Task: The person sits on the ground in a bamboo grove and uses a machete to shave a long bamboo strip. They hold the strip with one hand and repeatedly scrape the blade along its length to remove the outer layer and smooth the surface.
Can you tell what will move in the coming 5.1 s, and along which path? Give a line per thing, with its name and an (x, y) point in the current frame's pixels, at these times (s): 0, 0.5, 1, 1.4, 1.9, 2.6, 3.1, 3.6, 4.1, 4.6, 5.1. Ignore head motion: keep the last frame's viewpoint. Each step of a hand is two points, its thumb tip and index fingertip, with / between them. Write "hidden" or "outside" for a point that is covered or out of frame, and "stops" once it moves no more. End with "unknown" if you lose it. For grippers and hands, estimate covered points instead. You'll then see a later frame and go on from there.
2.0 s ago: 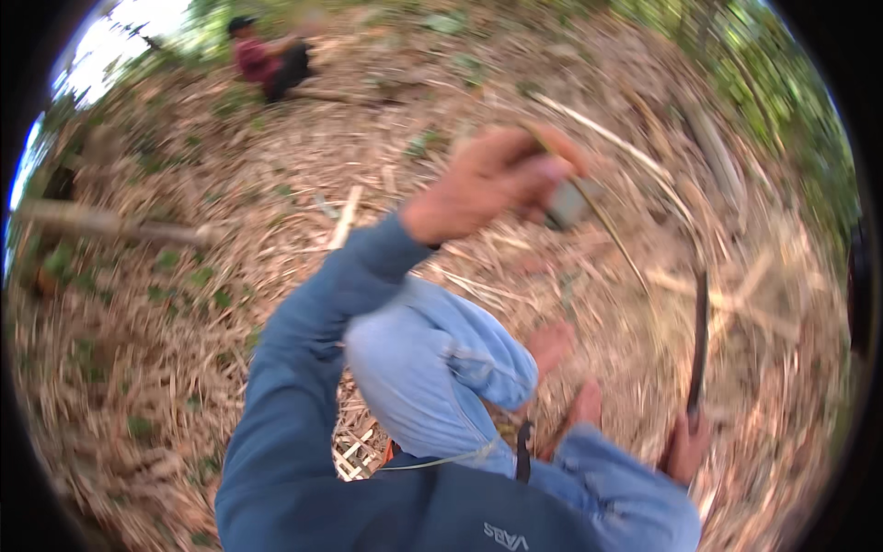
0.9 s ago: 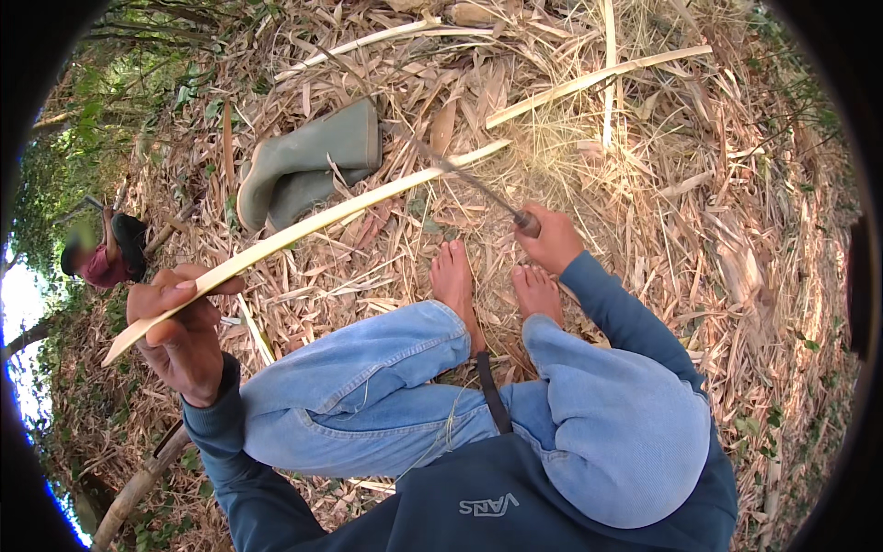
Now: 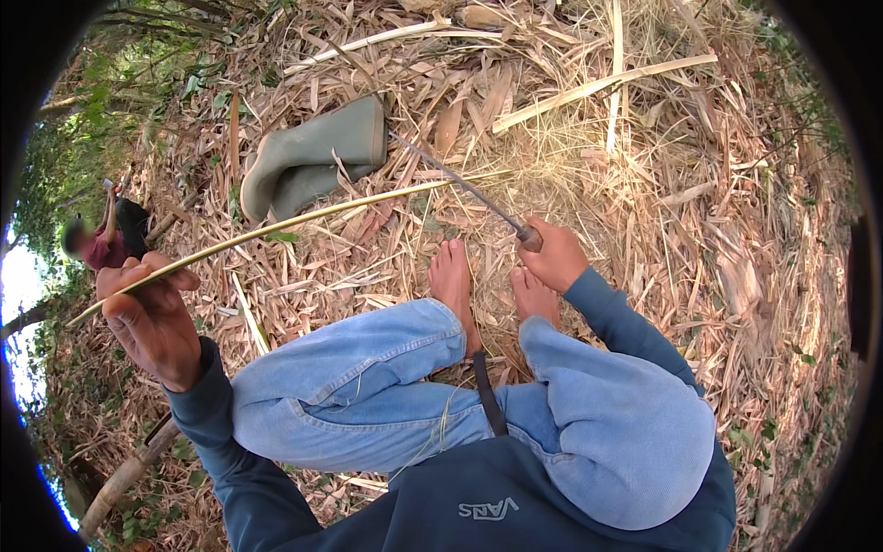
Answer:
long bamboo strip: (287, 224) (287, 205) (293, 208) (284, 210) (286, 207) (281, 221) (292, 208) stops
machete: (470, 189) (531, 187) (458, 205) (472, 196) (526, 195) (449, 215) (534, 196) (466, 204) (509, 200) (487, 201) (517, 209)
left hand: (107, 313)/(143, 264) (105, 282)/(136, 248) (109, 285)/(138, 245) (107, 292)/(132, 248) (112, 276)/(135, 242) (114, 295)/(134, 278) (117, 279)/(137, 260) (113, 276)/(141, 265) (115, 278)/(142, 265) (113, 279)/(132, 242) (112, 294)/(136, 252)
right hand: (516, 251)/(521, 238) (555, 228)/(558, 221) (499, 255)/(501, 241) (518, 249)/(526, 241) (549, 248)/(552, 239) (513, 269)/(516, 252) (554, 237)/(559, 231) (507, 261)/(517, 252) (536, 248)/(539, 242) (530, 261)/(535, 251) (535, 259)/(542, 249)

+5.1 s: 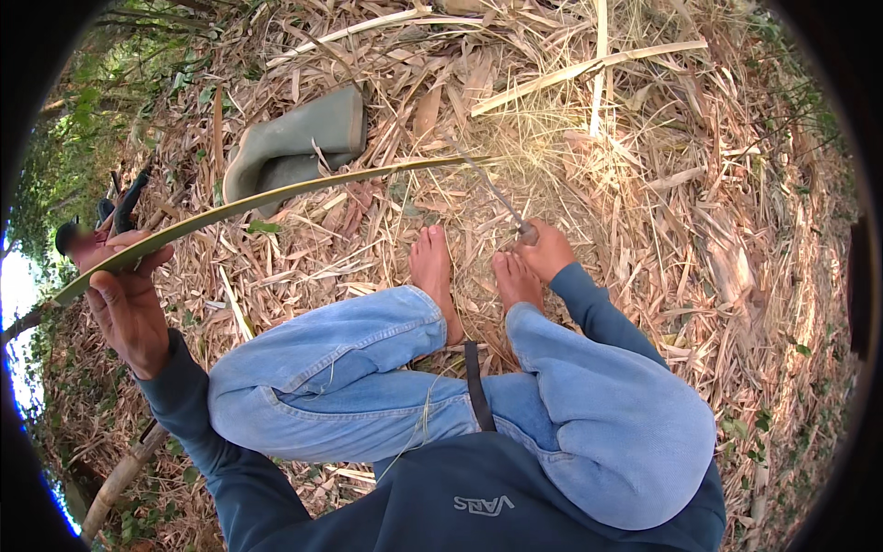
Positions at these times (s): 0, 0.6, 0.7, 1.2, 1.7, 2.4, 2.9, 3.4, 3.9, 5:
long bamboo strip: (268, 197) (266, 200) (271, 198) (265, 197) (270, 214) (263, 208) (267, 189) (262, 192) (266, 191) (246, 192)
machete: (497, 195) (433, 197) (453, 191) (483, 191) (427, 195) (460, 182) (485, 187) (451, 195) (492, 188) (481, 174)
left hand: (93, 288)/(115, 247) (90, 286)/(111, 246) (91, 285)/(112, 246) (91, 278)/(112, 240) (93, 314)/(123, 263) (92, 308)/(120, 265) (89, 276)/(110, 231) (94, 272)/(112, 228) (96, 269)/(115, 226) (105, 257)/(101, 230)
right hand: (515, 245)/(523, 235) (492, 249)/(496, 232) (497, 247)/(500, 229) (528, 240)/(531, 230) (484, 255)/(493, 243) (514, 240)/(517, 229) (510, 242)/(517, 233) (499, 242)/(504, 234) (525, 231)/(528, 223) (509, 235)/(518, 226)

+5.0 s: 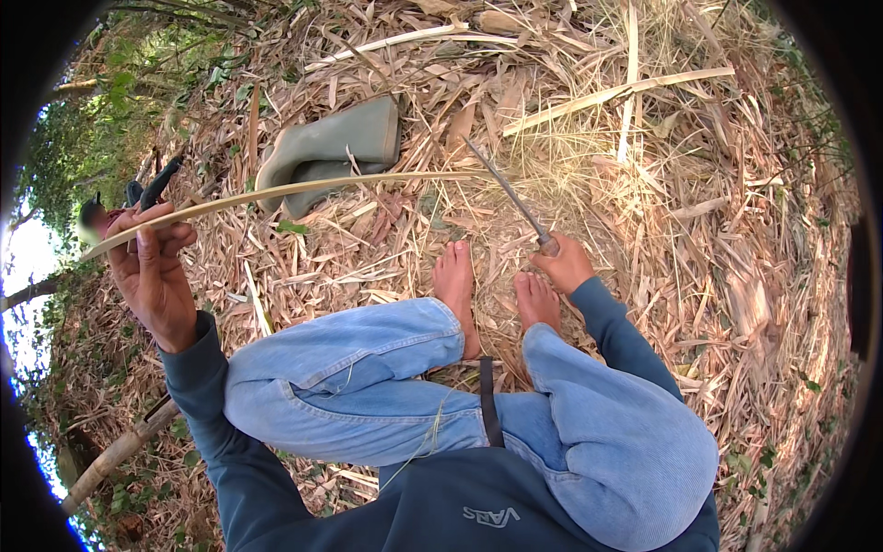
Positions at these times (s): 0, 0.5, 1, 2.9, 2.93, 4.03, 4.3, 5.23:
long bamboo strip: (283, 190) (287, 190) (291, 193) (298, 197) (297, 197) (306, 202) (309, 197) (303, 210)
machete: (510, 193) (459, 205) (480, 205) (529, 205) (535, 201) (539, 213) (547, 212) (536, 213)
left hand: (138, 236)/(136, 209) (141, 234)/(143, 214) (140, 237)/(142, 216) (145, 228)/(166, 208) (145, 229)/(166, 209) (145, 246)/(166, 218) (143, 242)/(164, 214) (142, 266)/(166, 235)
right hand: (533, 256)/(544, 248) (500, 266)/(509, 253) (518, 260)/(520, 243) (541, 256)/(548, 241) (548, 255)/(555, 241) (549, 265)/(557, 253) stops

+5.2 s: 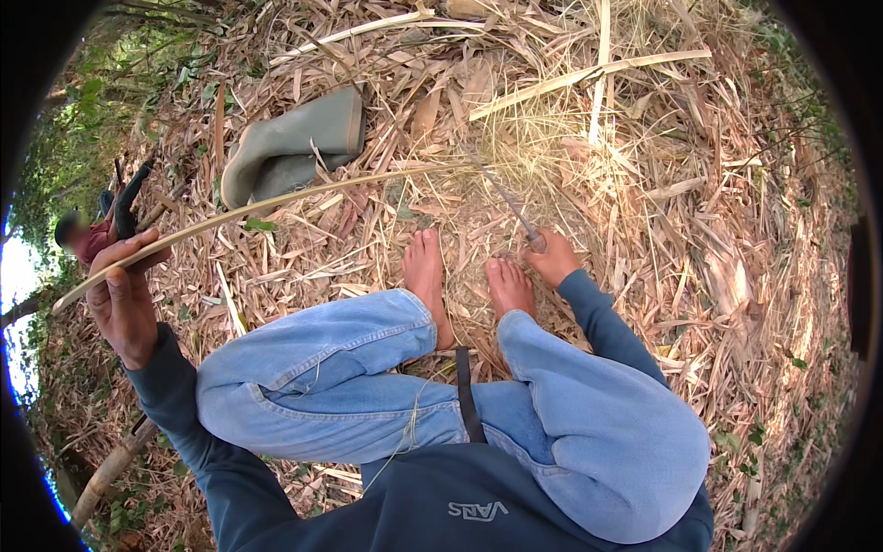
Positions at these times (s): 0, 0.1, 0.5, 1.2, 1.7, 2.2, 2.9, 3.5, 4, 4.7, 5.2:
long bamboo strip: (262, 206) (263, 201) (263, 221) (261, 201) (264, 185) (264, 186) (264, 191) (267, 199) (267, 200) (268, 195) (269, 192)
machete: (506, 197) (507, 198) (427, 209) (506, 196) (486, 198) (468, 196) (505, 190) (428, 193) (447, 197) (477, 194) (495, 191)
left hand: (107, 275)/(129, 241) (106, 273)/(128, 239) (114, 311)/(137, 269) (109, 276)/(130, 236) (105, 242)/(120, 215) (108, 242)/(120, 219) (108, 241)/(123, 216) (119, 245)/(132, 222) stops
right hand: (525, 252)/(534, 240) (525, 250)/(534, 241) (487, 270)/(496, 254) (522, 247)/(529, 238) (502, 250)/(510, 239) (498, 251)/(504, 239) (523, 241)/(533, 230) (475, 255)/(484, 243) (491, 257)/(496, 245) (508, 249)/(513, 240) (516, 238)/(523, 232)

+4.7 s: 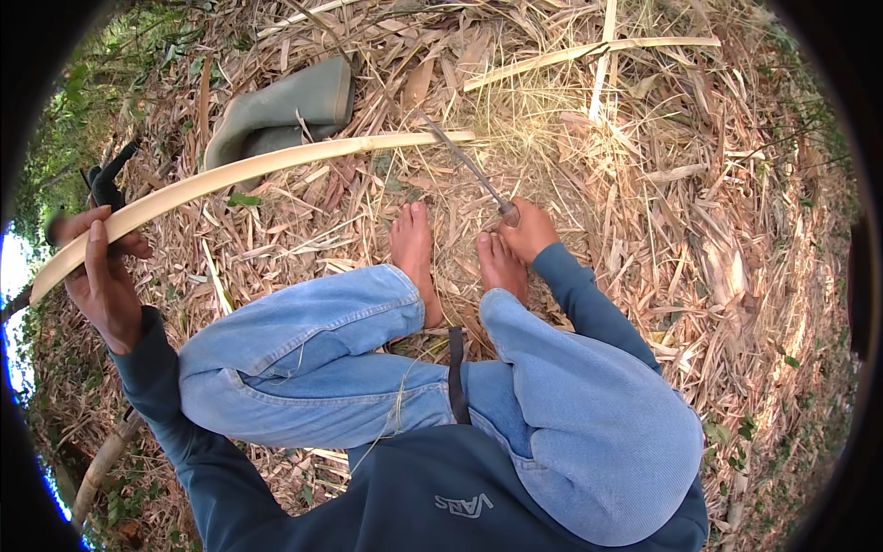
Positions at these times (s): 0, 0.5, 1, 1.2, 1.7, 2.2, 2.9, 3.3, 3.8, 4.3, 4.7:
machete: (469, 166) (488, 163) (499, 163) (479, 164) (411, 173) (405, 173) (446, 160) (463, 167) (470, 166) (484, 167) (497, 162)
left hand: (93, 227)/(103, 207) (91, 228)/(102, 207) (89, 236)/(98, 202) (88, 247)/(97, 212) (91, 256)/(101, 219) (89, 252)/(98, 219) (90, 242)/(99, 209) stops
right hand: (501, 223)/(507, 214) (510, 212)/(517, 206) (514, 215)/(527, 207) (494, 219)/(509, 213) (466, 238)/(481, 228) (471, 238)/(478, 224) (487, 226)/(494, 217) (496, 221)/(502, 214) (506, 216)/(509, 213) (517, 209)/(521, 204) (520, 211)/(528, 203)

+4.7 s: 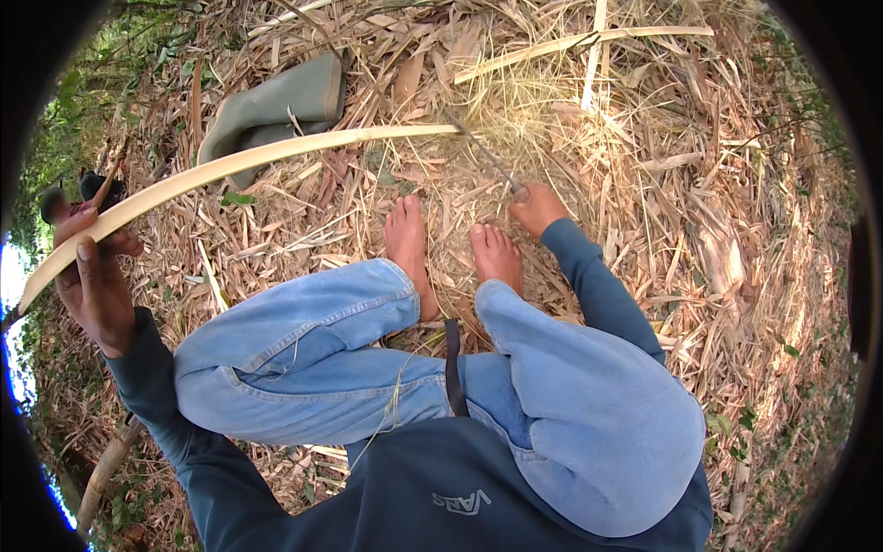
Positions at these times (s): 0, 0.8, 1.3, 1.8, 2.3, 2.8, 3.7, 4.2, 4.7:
long bamboo strip: (235, 163) (213, 183) (209, 186) (201, 189) (212, 180) (156, 194) (219, 175) (224, 170) (223, 179)
machete: (488, 155) (375, 170) (389, 166) (391, 172) (382, 179) (421, 160) (428, 169) (415, 147) (399, 165)
left hand: (78, 242)/(89, 208) (81, 265)/(112, 228) (87, 261)/(116, 223) (90, 265)/(118, 225) (86, 262)/(114, 220) (105, 236)/(129, 211) (83, 258)/(115, 220) (82, 246)/(112, 213) (85, 266)/(113, 225)
right hand: (512, 203)/(520, 195) (441, 240)/(456, 226) (454, 231)/(466, 221) (458, 231)/(469, 216) (452, 238)/(469, 230) (466, 227)/(475, 217) (461, 226)/(470, 214) (463, 221)/(468, 205) (453, 236)/(461, 220)

